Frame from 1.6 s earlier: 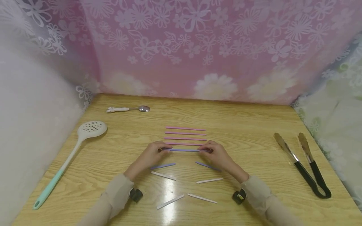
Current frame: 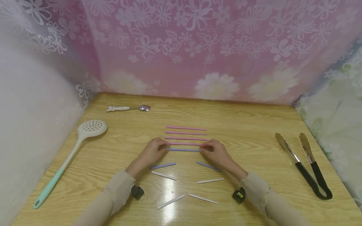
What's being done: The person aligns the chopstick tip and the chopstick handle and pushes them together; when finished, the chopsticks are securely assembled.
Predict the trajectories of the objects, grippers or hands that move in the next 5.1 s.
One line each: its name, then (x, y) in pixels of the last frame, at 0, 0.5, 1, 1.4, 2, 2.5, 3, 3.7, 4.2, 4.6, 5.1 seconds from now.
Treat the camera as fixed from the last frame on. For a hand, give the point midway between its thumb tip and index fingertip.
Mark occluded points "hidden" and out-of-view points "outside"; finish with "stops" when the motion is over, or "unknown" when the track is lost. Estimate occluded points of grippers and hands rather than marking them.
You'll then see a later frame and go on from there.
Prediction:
blue chopstick handle: (163, 166) (163, 166) (166, 165) (166, 165) (173, 161) (175, 161) (176, 161) (178, 161) (177, 161) (176, 157) (175, 156)
blue chopstick tip: (208, 166) (208, 166) (206, 165) (206, 165) (199, 164) (197, 163) (196, 162) (196, 162) (197, 162) (197, 159) (196, 157)
left hand: (173, 148) (172, 160) (172, 165) (172, 166) (179, 161) (181, 162) (183, 161) (184, 162) (183, 162) (180, 156) (176, 156)
right hand: (203, 149) (207, 160) (208, 166) (209, 165) (202, 164) (200, 163) (200, 163) (199, 164) (201, 163) (201, 161) (200, 159)

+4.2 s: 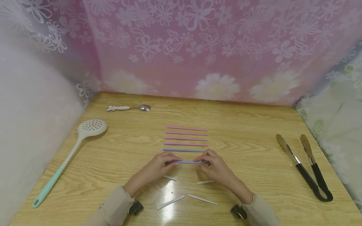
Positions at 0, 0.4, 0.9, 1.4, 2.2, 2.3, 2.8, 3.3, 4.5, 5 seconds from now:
white chopstick handle: (167, 177) (167, 177) (167, 177) (167, 177) (167, 177) (167, 177) (167, 177) (167, 177) (169, 174) (174, 174)
white chopstick tip: (208, 182) (208, 182) (208, 182) (208, 182) (208, 182) (208, 182) (208, 182) (208, 182) (203, 177) (198, 177)
left hand: (183, 162) (180, 157) (176, 157) (176, 156) (176, 156) (175, 156) (174, 157) (170, 168) (174, 174) (178, 174)
right hand: (201, 164) (201, 161) (200, 159) (199, 159) (198, 159) (198, 158) (202, 159) (206, 173) (206, 178) (201, 178)

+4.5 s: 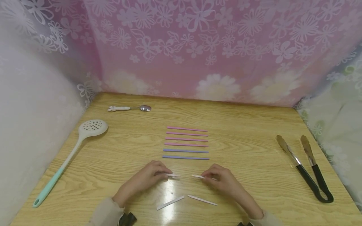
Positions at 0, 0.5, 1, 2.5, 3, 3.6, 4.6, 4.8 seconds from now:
white chopstick handle: (169, 175) (174, 174) (176, 174) (180, 176) (179, 171) (176, 165) stops
white chopstick tip: (203, 178) (198, 177) (198, 175) (200, 177) (199, 173) (198, 167) stops
left hand: (174, 175) (178, 174) (179, 174) (184, 176) (183, 170) (176, 165) stops
right hand: (206, 178) (201, 179) (201, 176) (203, 179) (206, 173) (203, 168) stops

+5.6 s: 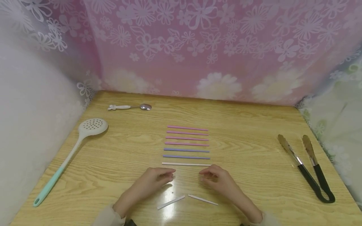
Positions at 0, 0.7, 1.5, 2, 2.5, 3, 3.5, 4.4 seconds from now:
white chopstick handle: (171, 202) (172, 202) (174, 190) (174, 183) (176, 184) (179, 179) (179, 179) (177, 170)
white chopstick tip: (203, 200) (203, 200) (200, 192) (199, 186) (200, 184) (201, 181) (200, 181) (199, 171)
left hand: (177, 175) (180, 203) (180, 190) (180, 183) (182, 185) (184, 181) (184, 180) (180, 171)
right hand: (204, 177) (205, 199) (204, 193) (204, 188) (204, 185) (204, 183) (202, 183) (203, 172)

